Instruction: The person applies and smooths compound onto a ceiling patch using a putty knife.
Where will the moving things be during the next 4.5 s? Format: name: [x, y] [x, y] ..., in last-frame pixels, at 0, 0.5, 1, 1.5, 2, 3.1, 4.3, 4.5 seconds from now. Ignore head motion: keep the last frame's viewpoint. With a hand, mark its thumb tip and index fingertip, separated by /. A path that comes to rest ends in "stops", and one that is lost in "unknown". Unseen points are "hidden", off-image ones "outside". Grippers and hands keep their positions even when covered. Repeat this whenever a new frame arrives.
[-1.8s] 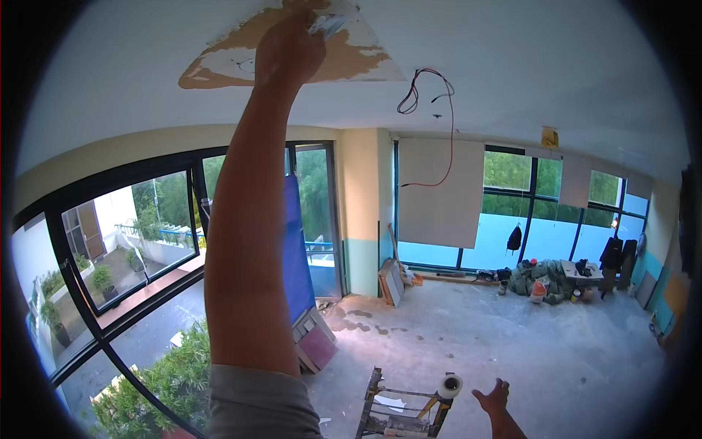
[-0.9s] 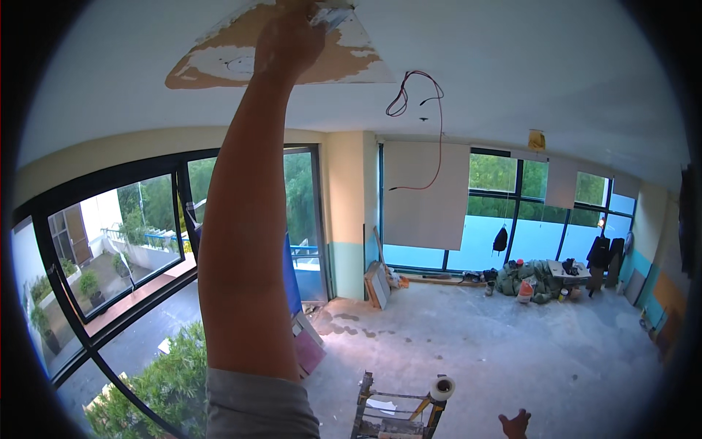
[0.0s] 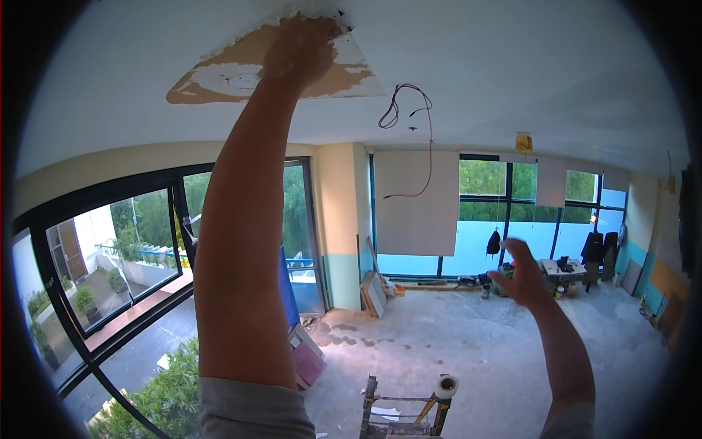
wide metal putty knife: [329, 43] [334, 35] [328, 46] [340, 41] [334, 42] [482, 377] [480, 414] [465, 369]
left hand: [325, 44]/[331, 31] [332, 43]/[314, 34] [321, 34]/[299, 23] [338, 52]/[322, 40] [333, 54]/[325, 41] [363, 35]/[350, 36] [437, 173]/[425, 163] [455, 348]/[461, 324]
right hand: [493, 276]/[505, 246] [514, 305]/[526, 268] [516, 306]/[529, 273] [496, 312]/[508, 281] [510, 290]/[519, 270] [493, 376]/[502, 375] [490, 414]/[499, 415] [479, 373]/[486, 373]

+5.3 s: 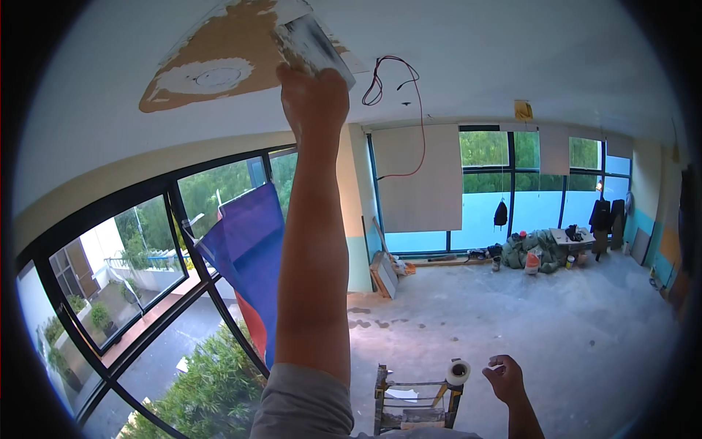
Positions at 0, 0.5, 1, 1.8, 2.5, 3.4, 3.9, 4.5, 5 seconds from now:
wide metal putty knife: [314, 46] [313, 32] [316, 31] [324, 42] [325, 40] [322, 50] [325, 39] [316, 39] [313, 47]
left hand: [325, 72]/[297, 72] [331, 56]/[300, 53] [333, 59]/[306, 53] [333, 61]/[300, 61] [337, 53]/[315, 52] [329, 65]/[300, 60] [342, 59]/[321, 57] [326, 64]/[307, 59] [320, 68]/[293, 62]
right hand: [485, 373]/[493, 363] [504, 385]/[512, 378] [511, 389]/[518, 383] [510, 393]/[516, 390] [506, 389]/[512, 387] [505, 398]/[510, 397] [504, 395]/[510, 393] [509, 403]/[515, 401] [512, 404]/[517, 403]

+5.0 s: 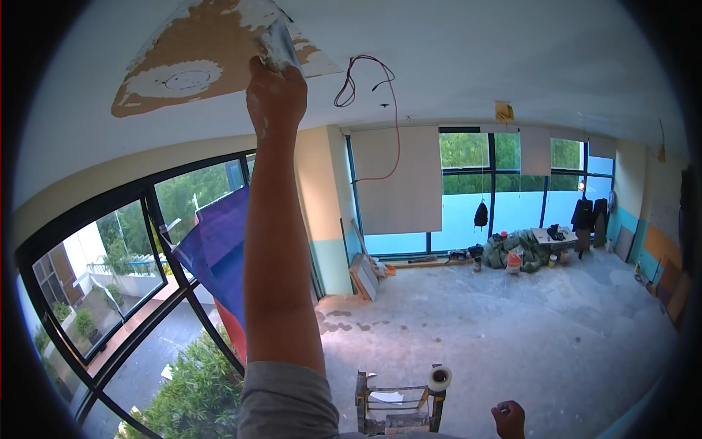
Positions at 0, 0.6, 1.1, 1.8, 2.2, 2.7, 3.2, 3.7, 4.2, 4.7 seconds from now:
wide metal putty knife: [279, 46] [276, 59] [287, 55] [287, 40] [290, 52] [294, 47] [287, 43] [290, 56] [299, 42] [295, 62]
left hand: [285, 69]/[258, 63] [272, 67]/[254, 61] [289, 67]/[260, 62] [288, 63]/[272, 54] [285, 70]/[262, 63] [297, 63]/[271, 58] [288, 73]/[280, 56] [290, 68]/[263, 62] [309, 64]/[287, 57] [300, 81]/[282, 75]
right hand: [496, 410]/[501, 408] [485, 404]/[491, 401] [480, 403]/[486, 400] [478, 404]/[485, 402] [488, 411]/[493, 409] [487, 408]/[493, 406] [479, 407]/[486, 405] [480, 406]/[485, 404] [478, 403]/[484, 401] [479, 409]/[485, 408]

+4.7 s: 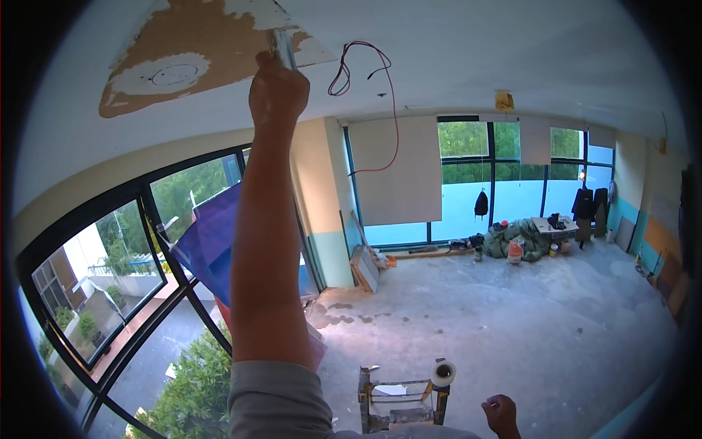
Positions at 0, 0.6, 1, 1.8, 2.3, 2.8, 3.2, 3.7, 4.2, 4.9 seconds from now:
wide metal putty knife: [282, 48] [285, 42] [286, 35] [276, 34] [276, 34] [266, 74] [262, 24] [307, 99] [429, 356] [459, 413]
left hand: [288, 69]/[268, 63] [290, 58]/[262, 58] [296, 52]/[269, 51] [276, 62]/[258, 52] [273, 57]/[254, 47] [263, 89]/[250, 80] [241, 34]/[231, 18] [285, 107]/[295, 93] [434, 376]/[427, 362] outside
right hand: [484, 406]/[489, 404] [483, 406]/[490, 404] [488, 402]/[494, 401] [490, 402]/[496, 400] [487, 400]/[492, 399] [480, 399]/[486, 397] [478, 399]/[485, 397] [479, 346]/[486, 341] [426, 365]/[421, 366] [459, 412]/[465, 409]

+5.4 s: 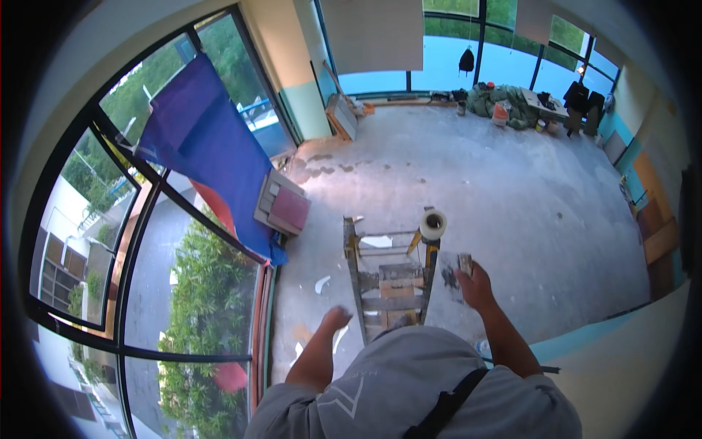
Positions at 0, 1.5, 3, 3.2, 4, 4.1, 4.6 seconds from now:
wide metal putty knife: [457, 274] [263, 13] hidden hidden hidden hidden hidden
left hand: [348, 317]/[341, 317] [264, 19]/[246, 17] unknown
right hand: [455, 271]/[458, 267] [403, 235]/[403, 221] [444, 254]/[446, 248] [444, 253]/[447, 246] [452, 259]/[455, 252] [452, 256]/[456, 249] [451, 250]/[455, 243]

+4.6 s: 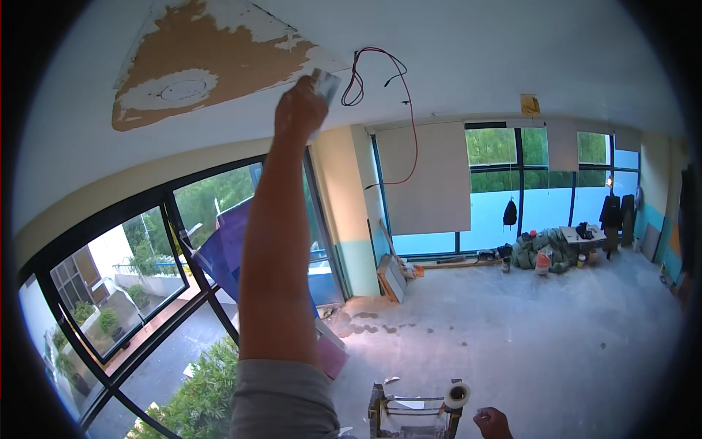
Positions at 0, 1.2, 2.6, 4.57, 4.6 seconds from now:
wide metal putty knife: [324, 90] [271, 37] [359, 416] [302, 40] [298, 43]
left hand: [307, 90]/[301, 78] [261, 50]/[245, 31] [361, 421]/[358, 417] [308, 45]/[296, 44] [311, 50]/[292, 47]
right hand: [476, 421]/[481, 414] [481, 416]/[486, 410] [315, 45]/[323, 41] [504, 394]/[514, 389] [503, 394]/[513, 389]

